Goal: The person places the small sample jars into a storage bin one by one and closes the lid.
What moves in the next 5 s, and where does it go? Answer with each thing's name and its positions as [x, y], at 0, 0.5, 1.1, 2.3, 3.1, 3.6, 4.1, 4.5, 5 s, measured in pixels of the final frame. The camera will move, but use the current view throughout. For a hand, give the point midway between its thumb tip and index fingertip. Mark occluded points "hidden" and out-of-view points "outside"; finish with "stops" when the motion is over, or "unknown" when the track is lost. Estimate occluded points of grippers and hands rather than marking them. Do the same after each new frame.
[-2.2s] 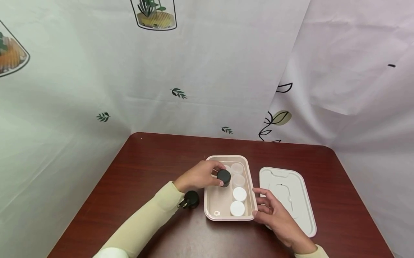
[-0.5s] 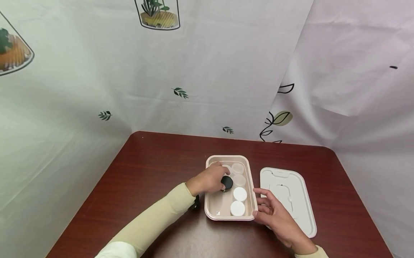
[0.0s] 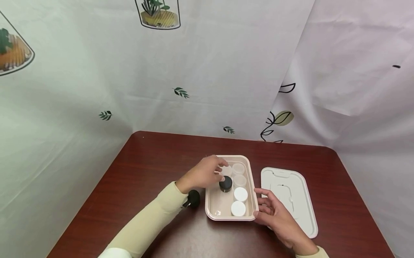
small black-lidded jar: [193, 199] [193, 199] [193, 198] [193, 184] [223, 190] [228, 196] stops
left hand: [223, 174] [206, 165] [188, 190] [190, 187] [220, 194] [224, 202] stops

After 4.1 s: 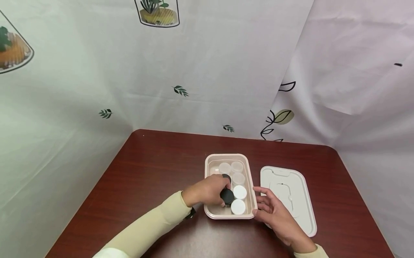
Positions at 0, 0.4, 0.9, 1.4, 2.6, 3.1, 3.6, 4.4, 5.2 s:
white plastic bin lid: [288, 199] [288, 199] [288, 199] [288, 199] [288, 199] [289, 201] [293, 204] [309, 195] [241, 153]
left hand: [223, 201] [221, 201] [221, 200] [227, 195] [272, 212] [266, 211] [269, 213] [274, 207] [210, 165]
right hand: [251, 202] [250, 203] [250, 203] [252, 202] [318, 209] [317, 212] [322, 218] [344, 186] [269, 142]

